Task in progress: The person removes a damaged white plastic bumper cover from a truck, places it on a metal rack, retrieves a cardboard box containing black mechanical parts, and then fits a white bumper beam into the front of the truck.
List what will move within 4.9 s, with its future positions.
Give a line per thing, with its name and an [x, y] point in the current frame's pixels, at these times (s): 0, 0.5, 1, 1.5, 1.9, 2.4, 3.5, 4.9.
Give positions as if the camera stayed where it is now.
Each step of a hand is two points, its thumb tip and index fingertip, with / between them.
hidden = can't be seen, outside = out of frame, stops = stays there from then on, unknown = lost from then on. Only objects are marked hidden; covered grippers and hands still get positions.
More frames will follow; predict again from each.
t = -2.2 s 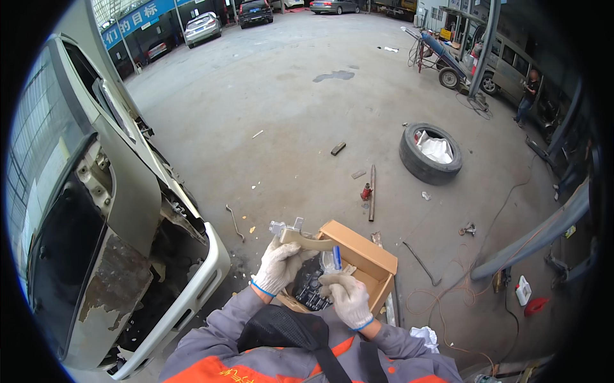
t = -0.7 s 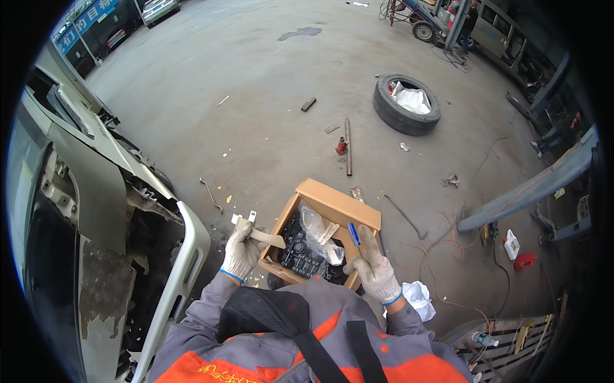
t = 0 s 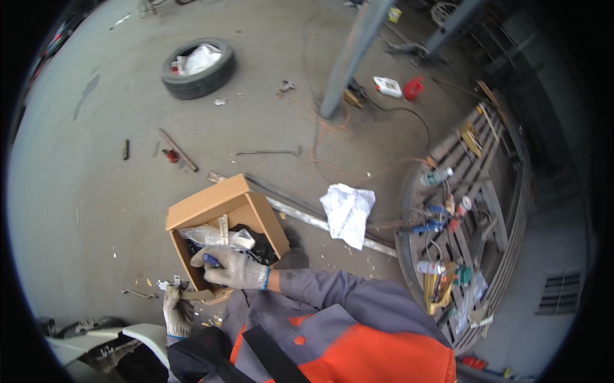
beige trim piece with metal bracket: [187, 293] [246, 281] [375, 351] [353, 337] [331, 333] [320, 332] [320, 332] hidden
blue-handled screwdriver: [211, 260] [257, 292] [365, 369] [355, 339] [333, 336] [323, 335] [324, 336] [365, 343]
left hand: [176, 290]/[177, 280] [236, 271]/[250, 269] [214, 267]/[214, 266] [225, 327]/[222, 324] [250, 376]/[244, 373] [236, 377]/[231, 374] outside/[226, 381] [245, 369]/[240, 366]
right hand: [209, 273]/[198, 261] [248, 301]/[254, 290] [360, 363]/[359, 359] [350, 339]/[348, 339] [332, 341]/[330, 344] [322, 339]/[320, 341] [323, 340]/[322, 339] [362, 348]/[364, 346]

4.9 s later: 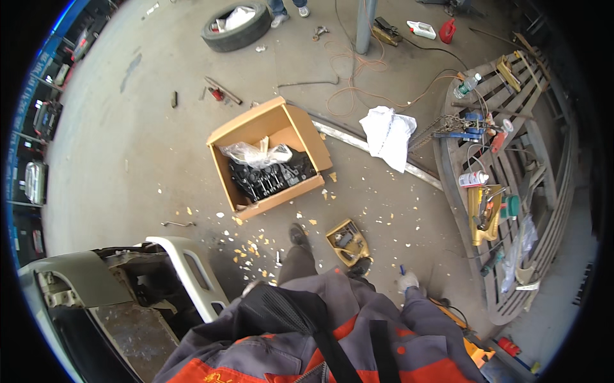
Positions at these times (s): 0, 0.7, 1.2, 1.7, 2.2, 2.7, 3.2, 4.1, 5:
blue-handled screwdriver: [403, 270] [397, 237] [376, 165] [293, 154] [210, 299] [298, 167] hidden hidden hidden
white plastic bumper: [200, 282] [200, 282] [200, 282] [200, 282] [200, 282] [200, 282] [200, 282] [204, 317] [207, 315]
left hand: [263, 287]/[260, 286] [252, 263]/[251, 265] [270, 267]/[272, 271] [335, 267]/[333, 272] [339, 291]/[343, 294] [288, 310]/[291, 309] [294, 305]/[298, 303] [196, 292]/[191, 300] [182, 291]/[190, 296]
right hand: [400, 277]/[402, 276] [390, 242]/[395, 246] [375, 171]/[381, 167] [270, 126]/[256, 123] [199, 281]/[192, 267] [302, 174]/[311, 170] [261, 184]/[267, 173] [230, 191]/[232, 182] [226, 198]/[226, 192]

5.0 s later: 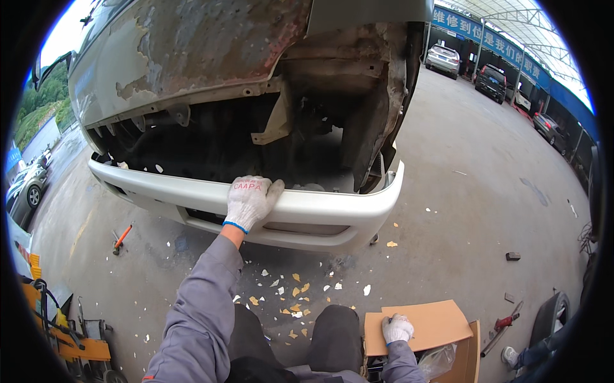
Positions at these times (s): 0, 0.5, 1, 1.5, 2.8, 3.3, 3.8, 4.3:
white plastic bumper: [221, 201] [218, 207] [220, 205] [198, 199] [189, 195] [189, 195] [189, 193] [203, 195]
left hand: [279, 184]/[266, 192] [278, 187]/[265, 197] [280, 183]/[267, 191] [223, 167]/[217, 179] [222, 167]/[221, 179] [222, 168]/[220, 181] [223, 166]/[220, 177] [229, 166]/[222, 178]
right hand: [388, 318]/[395, 321] [385, 316]/[394, 319] [393, 209]/[392, 199] [323, 176]/[333, 177] [332, 179]/[337, 181] [335, 178]/[337, 181] [331, 173]/[334, 169] [456, 311]/[461, 304]

